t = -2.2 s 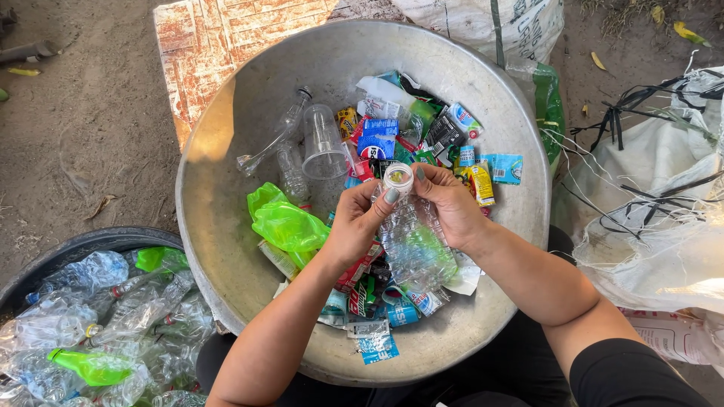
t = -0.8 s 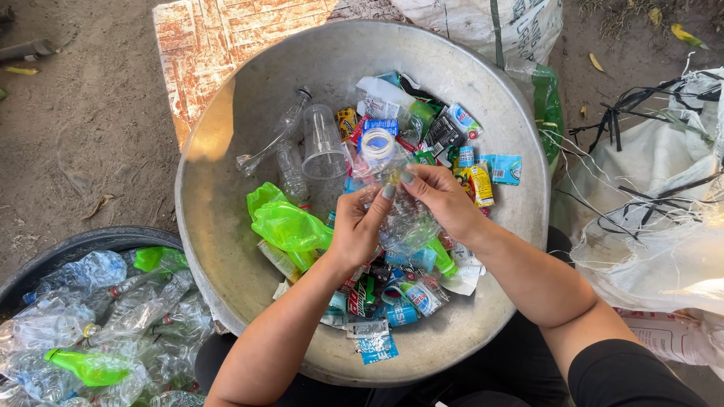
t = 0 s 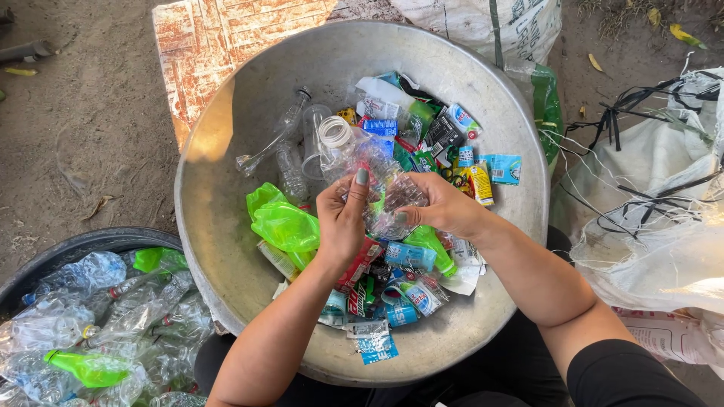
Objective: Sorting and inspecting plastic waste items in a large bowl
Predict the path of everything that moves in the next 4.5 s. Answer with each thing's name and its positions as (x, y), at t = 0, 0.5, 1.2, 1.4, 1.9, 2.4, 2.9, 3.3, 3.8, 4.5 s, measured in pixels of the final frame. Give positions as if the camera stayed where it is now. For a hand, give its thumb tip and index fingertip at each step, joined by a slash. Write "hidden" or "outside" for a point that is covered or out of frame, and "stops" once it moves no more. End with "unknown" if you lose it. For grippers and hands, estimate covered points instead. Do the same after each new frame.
crumpled clear plastic bottle: (373, 184) (382, 183) (391, 192) (398, 199) (400, 213) (402, 219) (407, 229) (405, 227) (412, 235) (411, 235)
left hand: (366, 172)/(371, 208) (406, 201)/(379, 226) (380, 187)/(371, 229) (387, 190)/(375, 231) (381, 186)/(370, 228) (390, 189)/(377, 230) (392, 194)/(376, 229) (389, 191)/(370, 227) (395, 195)/(382, 230) (387, 186)/(389, 220)
right hand: (395, 217)/(385, 202) (403, 180)/(397, 195) (406, 175)/(409, 204) (399, 177)/(398, 192) (401, 173)/(402, 197) (402, 178)/(403, 193) (397, 186)/(399, 186) (408, 184)/(395, 184) (410, 176)/(406, 190) (408, 177)/(389, 184)

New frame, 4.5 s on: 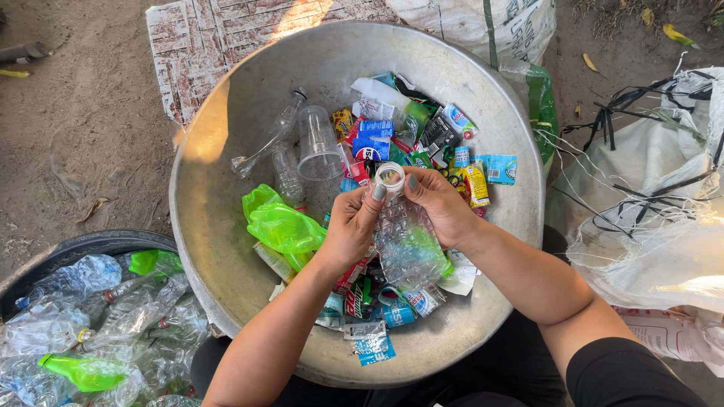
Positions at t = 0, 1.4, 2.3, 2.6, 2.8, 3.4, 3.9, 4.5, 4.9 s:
crumpled clear plastic bottle: (407, 235) (378, 190) (385, 166) (371, 154) (367, 150) (388, 160) (383, 174) (394, 189) (401, 191)
left hand: (383, 185)/(385, 220) (381, 179)/(379, 207) (388, 189)/(384, 218) (374, 181)/(378, 213) (368, 179)/(371, 209) (395, 194)/(387, 225) (381, 186)/(376, 229) (385, 189)/(368, 235) (395, 190)/(380, 241)
right hand: (404, 177)/(385, 183) (384, 185)/(384, 203) (403, 173)/(402, 187) (402, 172)/(387, 184) (394, 186)/(387, 189) (407, 168)/(401, 181) (406, 174)/(403, 196) (409, 171)/(405, 192) (417, 158)/(409, 181)

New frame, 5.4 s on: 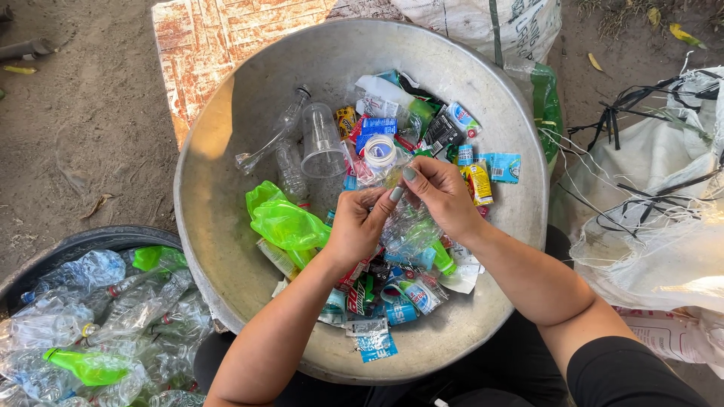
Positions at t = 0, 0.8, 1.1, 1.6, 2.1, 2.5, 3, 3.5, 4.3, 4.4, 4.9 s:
crumpled clear plastic bottle: (399, 206) (408, 216) (409, 216) (406, 214) (395, 206) (397, 204) (402, 191) (394, 188) (393, 180) (393, 181) (392, 172)
left hand: (397, 185)/(388, 224) (393, 186)/(376, 229) (400, 190)/(380, 233) (397, 191)/(378, 230) (394, 192)/(378, 223) (400, 197)/(390, 223) (408, 197)/(383, 233) (394, 194)/(373, 230) (395, 196)/(374, 231) (394, 196)/(373, 233) (396, 192)/(381, 224)
right hand: (405, 166)/(405, 194) (406, 170)/(407, 188) (403, 175)/(408, 190) (401, 175)/(403, 191) (393, 175)/(395, 200) (401, 174)/(403, 201) (406, 173)/(410, 197) (396, 181)/(404, 203) (399, 185)/(403, 206) stops

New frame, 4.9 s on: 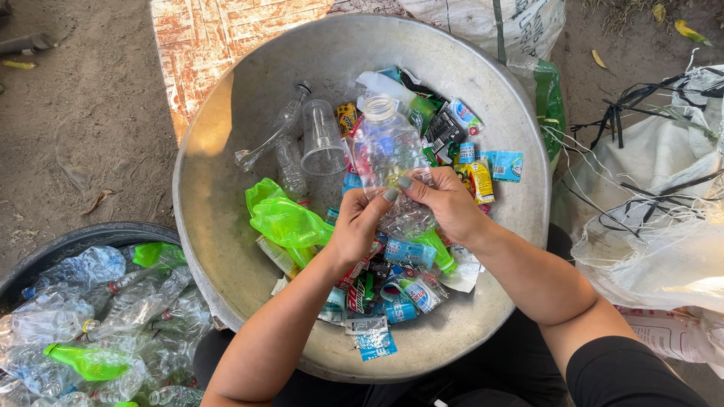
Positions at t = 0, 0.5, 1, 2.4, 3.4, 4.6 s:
crumpled clear plastic bottle: (391, 170) (384, 160) (387, 155) (399, 206) (419, 230) (410, 234)
left hand: (396, 190)/(380, 222) (385, 185)/(376, 219) (408, 203)/(395, 224) (384, 179)/(370, 221) (406, 194)/(394, 224) (374, 181)/(388, 207)
right hand: (402, 179)/(400, 197) (408, 204)/(389, 198) (403, 188)/(400, 195) (394, 185)/(400, 205) (409, 174)/(393, 186) (412, 160)/(397, 190)

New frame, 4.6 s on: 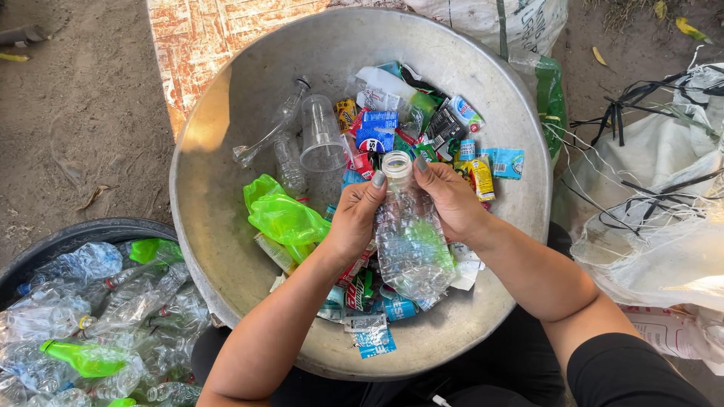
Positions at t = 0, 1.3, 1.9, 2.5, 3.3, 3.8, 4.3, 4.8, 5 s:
crumpled clear plastic bottle: (409, 232) (387, 230) (271, 288) (125, 368) (173, 322) stops
left hand: (376, 177)/(390, 204) (331, 280)/(334, 289) (193, 377)/(210, 386) outside (153, 378)/(158, 366) (249, 282)/(261, 282) (477, 194)/(478, 179) (502, 51)/(502, 66) (482, 63)/(486, 73)
right hand: (415, 157)/(399, 187) (381, 221)/(366, 228) (211, 323)/(214, 341) outside/(101, 371) (237, 313)/(225, 312) (384, 223)/(382, 220) (523, 142)/(515, 138) (510, 70)/(499, 74) (509, 72)/(498, 75)

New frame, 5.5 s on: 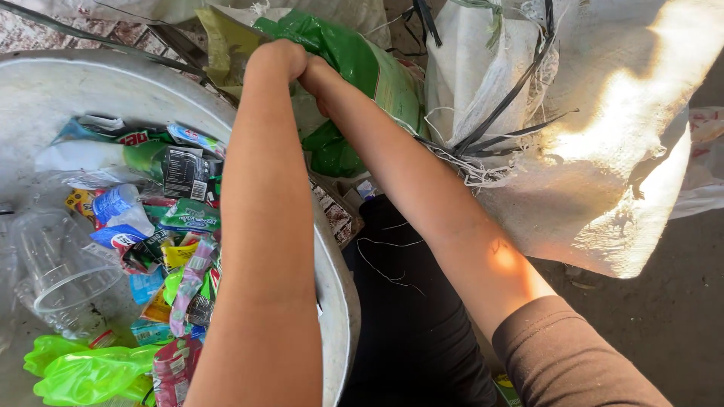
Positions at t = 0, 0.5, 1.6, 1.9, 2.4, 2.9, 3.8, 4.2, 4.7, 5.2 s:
small ribbed clear plastic bottle: hidden hidden outside outside (111, 365) (153, 300) (129, 332) (122, 331) (116, 332) (128, 324)
left hand: (291, 57)/(288, 66) (297, 71)/(294, 75) outside/(20, 348) outside (189, 391)/(158, 354) (199, 349)/(179, 306) (180, 382)/(176, 353) (194, 395)/(172, 352) (199, 388)/(176, 349) (198, 378)/(182, 344)
right hand: (273, 41)/(269, 48) (267, 72)/(264, 72) outside outside/(64, 389) outside/(134, 364) (218, 355)/(185, 278) (207, 378)/(175, 315) (199, 373)/(168, 319) (188, 379)/(163, 329) (194, 367)/(171, 323)

